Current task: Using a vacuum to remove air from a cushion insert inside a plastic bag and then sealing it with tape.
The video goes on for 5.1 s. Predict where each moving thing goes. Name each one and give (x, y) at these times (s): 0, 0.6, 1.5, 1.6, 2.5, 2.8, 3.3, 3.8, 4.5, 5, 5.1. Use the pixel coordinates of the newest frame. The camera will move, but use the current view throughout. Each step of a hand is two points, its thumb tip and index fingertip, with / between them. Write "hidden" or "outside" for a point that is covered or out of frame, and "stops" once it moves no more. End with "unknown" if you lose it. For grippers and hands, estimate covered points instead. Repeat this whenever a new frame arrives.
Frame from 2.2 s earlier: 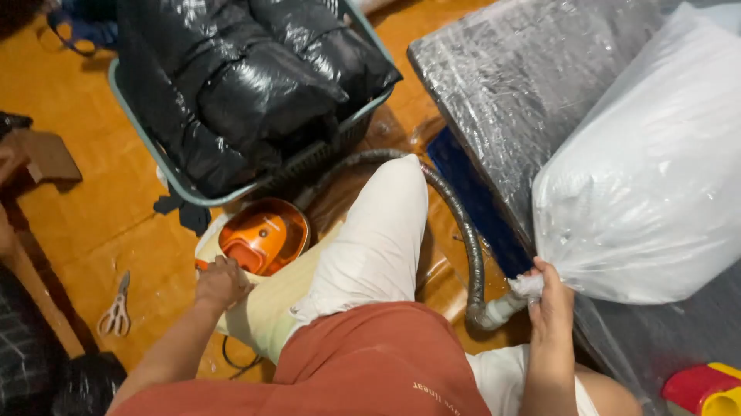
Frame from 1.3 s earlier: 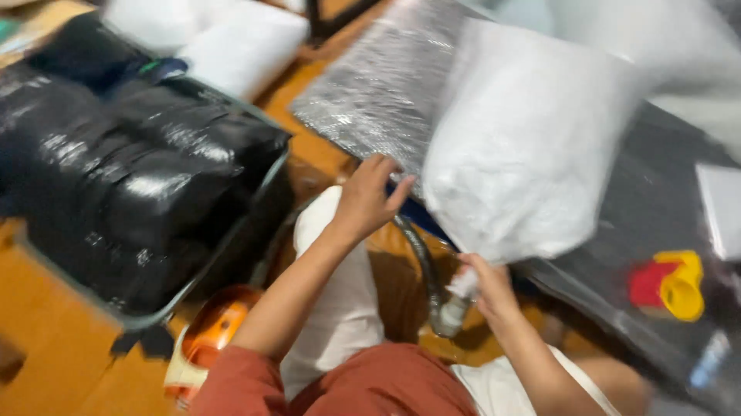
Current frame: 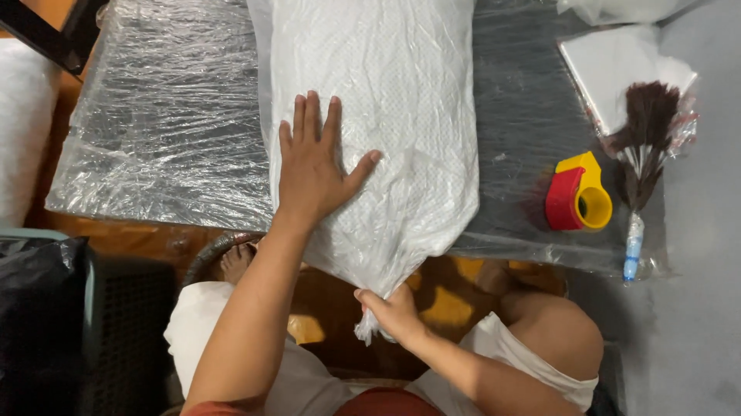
left hand: (377, 154)/(331, 101) (378, 152)/(336, 99) (379, 154)/(340, 103) (379, 154)/(340, 104) (378, 154)/(340, 107) (378, 154)/(341, 107) (378, 154)/(342, 109) stops

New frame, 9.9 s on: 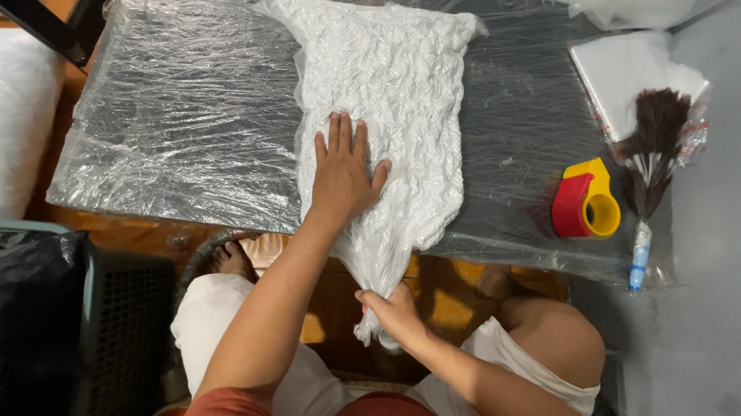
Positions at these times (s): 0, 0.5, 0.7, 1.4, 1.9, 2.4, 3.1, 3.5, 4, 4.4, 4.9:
white cushion insert in clear plastic bag: (382, 133) (384, 133) (386, 136) (385, 129) (379, 131) (360, 139) (380, 141) (378, 152) (381, 155) (378, 153) (395, 147)
vacuum hose with grey nozzle: (389, 342) (389, 341) (389, 341) (386, 339) (385, 338) (373, 345) (367, 345) (370, 353) (378, 364) (381, 363) hidden
left hand: (387, 161)/(358, 123) (388, 162)/(359, 124) (389, 164)/(363, 128) (466, 215)/(456, 166) (465, 219)/(451, 162) (326, 172)/(289, 149) (336, 172)/(300, 168) (370, 180)/(341, 135) (374, 187)/(343, 140) (367, 120)/(340, 97) (404, 36)/(378, 28)
right hand: (365, 296)/(365, 307) (365, 296)/(365, 304) (366, 297)/(365, 302) (356, 290)/(357, 294) (360, 288)/(368, 290) (359, 290)/(358, 294) (354, 294)/(355, 308) (349, 304)/(351, 307) (340, 308)/(347, 315) (347, 307)/(342, 300) (359, 307)/(360, 286)

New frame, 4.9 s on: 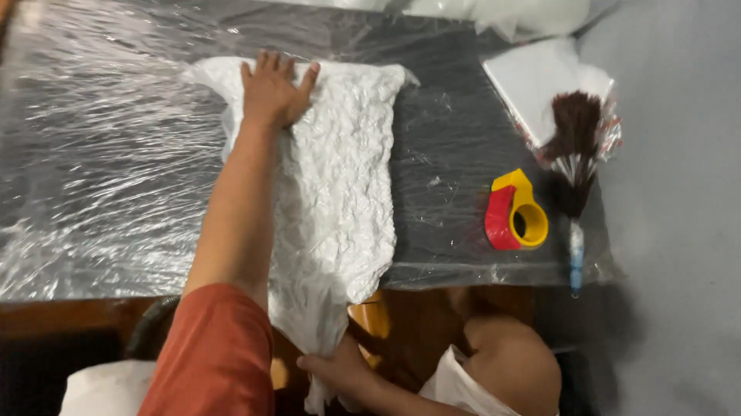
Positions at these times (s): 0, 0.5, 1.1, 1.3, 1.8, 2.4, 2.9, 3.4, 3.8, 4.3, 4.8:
white cushion insert in clear plastic bag: (324, 185) (336, 183) (321, 172) (323, 183) (317, 185) (303, 192) (304, 192) (308, 187) stops
vacuum hose with grey nozzle: hidden hidden hidden hidden hidden (340, 413) (343, 406) (343, 397) stops
left hand: (315, 69)/(290, 61) (320, 72)/(299, 70) (381, 250)/(402, 208) (395, 286)/(412, 240) (397, 280)/(411, 247) (269, 248)/(252, 244) (269, 252)/(208, 230) (286, 249)/(227, 223) stops
right hand: (309, 363)/(310, 336) (328, 359)/(327, 332) (316, 352)/(325, 350) (313, 354)/(315, 350) (312, 354)/(321, 340) (308, 358)/(316, 365) (302, 354)/(315, 367) (302, 351)/(313, 359) (303, 348)/(315, 357) (311, 346)/(312, 351) (311, 347)/(312, 351)

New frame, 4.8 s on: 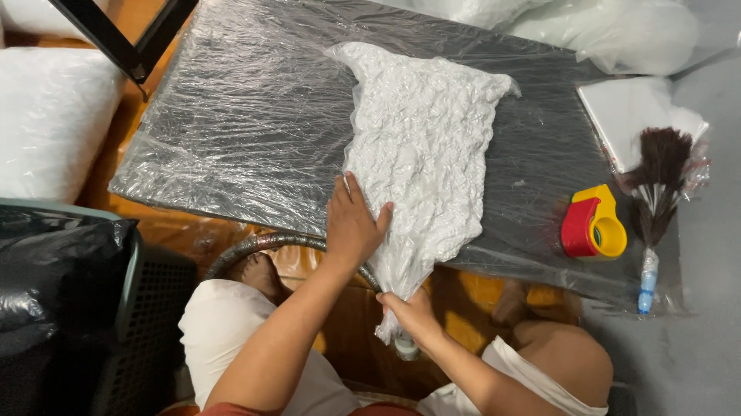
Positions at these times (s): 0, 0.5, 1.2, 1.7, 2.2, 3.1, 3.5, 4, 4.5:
vacuum hose with grey nozzle: (406, 346) (404, 346) (406, 346) (406, 345) (406, 346) (406, 345) (409, 340) (404, 347) (391, 357)
left hand: (390, 203)/(347, 175) (390, 203)/(348, 175) (389, 203)/(347, 175) (389, 203)/(347, 175) (390, 203)/(347, 176) (391, 204)/(349, 176) (368, 191)/(336, 192) (419, 281)/(416, 268) (408, 298)/(403, 307)
right hand: (386, 298)/(385, 303) (386, 298)/(384, 300) (386, 298)/(385, 303) (387, 298)/(385, 301) (387, 298)/(386, 301) (388, 298)/(386, 302) (400, 283)/(406, 290) (397, 273)/(401, 270) (382, 269)/(382, 276)

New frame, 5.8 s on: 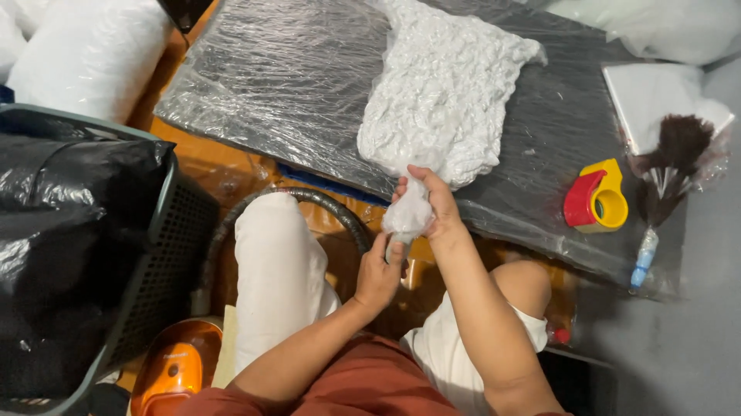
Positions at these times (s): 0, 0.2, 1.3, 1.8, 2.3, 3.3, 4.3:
white cushion insert in clear plastic bag: (442, 98) (434, 97) (431, 108) (429, 112) (452, 94) (438, 108) (430, 143)
vacuum hose with grey nozzle: (396, 248) (396, 248) (391, 257) (389, 262) (357, 248) (426, 238) (454, 262)
left hand: (397, 240)/(401, 244) (411, 252)/(396, 262) (399, 275)/(383, 279) (394, 280)/(381, 282) (364, 269)/(363, 277) (404, 205)/(408, 225) (166, 399)/(158, 408)
right hand: (411, 169)/(404, 180) (409, 165)/(403, 178) (414, 165)/(403, 173) (407, 171)/(395, 179) (465, 139)/(465, 148) (411, 195)/(429, 194) (444, 193)/(469, 200)

